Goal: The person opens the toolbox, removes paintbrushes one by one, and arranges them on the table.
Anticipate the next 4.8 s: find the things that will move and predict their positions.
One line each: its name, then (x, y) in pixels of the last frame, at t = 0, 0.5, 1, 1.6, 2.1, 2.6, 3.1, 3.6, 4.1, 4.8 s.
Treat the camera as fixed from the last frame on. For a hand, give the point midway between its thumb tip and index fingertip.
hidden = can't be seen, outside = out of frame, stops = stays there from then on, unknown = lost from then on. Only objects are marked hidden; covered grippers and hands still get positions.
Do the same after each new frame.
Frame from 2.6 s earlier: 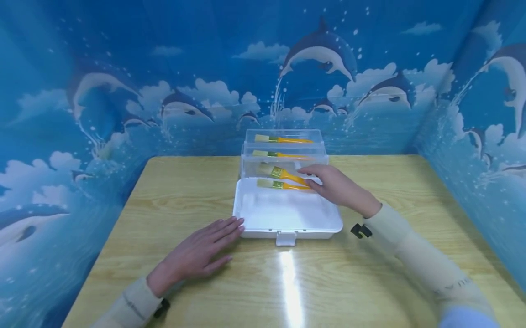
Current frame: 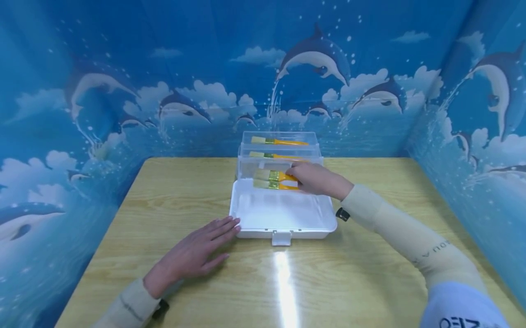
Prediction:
wide paintbrush with orange handle: (285, 177) (285, 176) (285, 174) (287, 173) (290, 172) (301, 173) (313, 172) (327, 172) (333, 176) (335, 179)
right hand: (291, 180) (290, 180) (290, 177) (292, 177) (296, 176) (309, 178) (322, 179) (336, 180) (342, 184) (343, 187)

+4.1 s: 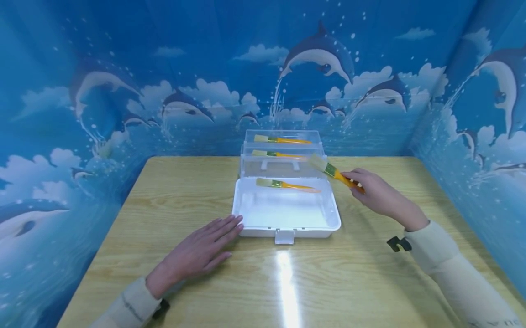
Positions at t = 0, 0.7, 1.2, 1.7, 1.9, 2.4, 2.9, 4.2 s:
wide paintbrush with orange handle: (337, 174) (339, 178) (344, 180) (350, 181) (352, 182) (357, 188) (356, 190) (350, 192)
right hand: (346, 182) (346, 185) (350, 188) (355, 191) (356, 192) (360, 195) (357, 196) (353, 198)

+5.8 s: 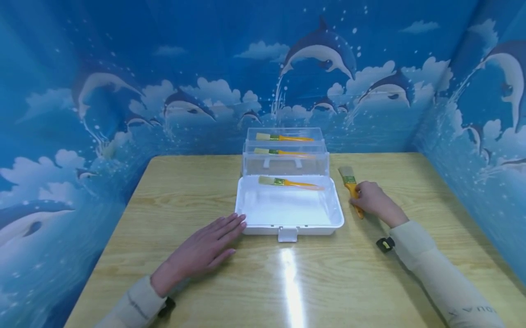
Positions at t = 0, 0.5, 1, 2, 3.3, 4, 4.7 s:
right hand: (353, 199) (355, 190) (354, 180) (315, 175) (298, 181) (296, 181) (294, 183)

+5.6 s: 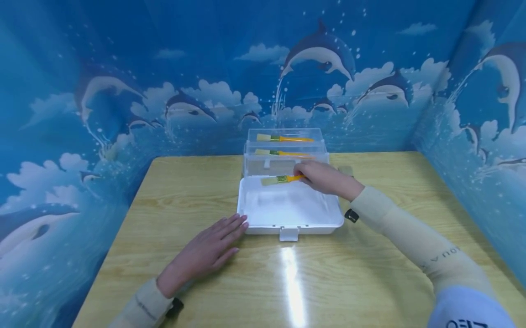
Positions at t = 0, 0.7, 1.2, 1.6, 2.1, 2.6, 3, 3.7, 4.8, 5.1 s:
medium paintbrush with orange handle: (292, 179) (293, 177) (295, 177) (297, 175) (300, 178) (312, 175) (322, 174) (338, 172) (358, 176) (359, 176)
right hand: (296, 180) (296, 179) (298, 179) (302, 179) (308, 182) (320, 180) (330, 180) (343, 177) (362, 180) (364, 181)

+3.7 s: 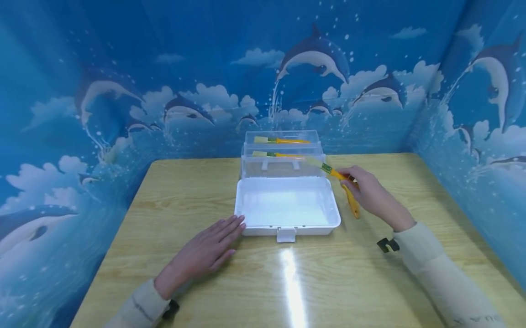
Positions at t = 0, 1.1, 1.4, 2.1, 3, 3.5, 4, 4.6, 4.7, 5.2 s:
medium paintbrush with orange handle: (334, 173) (354, 177) (355, 177) (363, 179) (369, 184) (367, 187) (365, 189) stops
right hand: (339, 178) (358, 181) (360, 182) (366, 182) (371, 187) (370, 189) (370, 193) (366, 195) stops

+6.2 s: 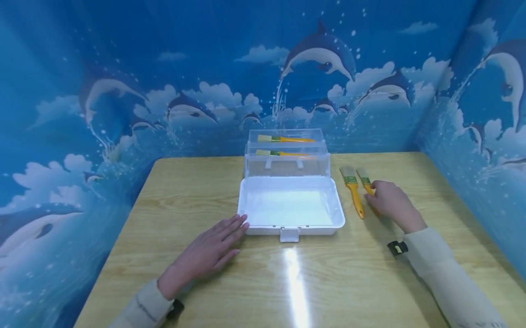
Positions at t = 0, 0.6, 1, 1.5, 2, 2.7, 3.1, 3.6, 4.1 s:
right hand: (369, 193) (351, 186) (333, 174) (310, 157) (294, 149) (291, 154) stops

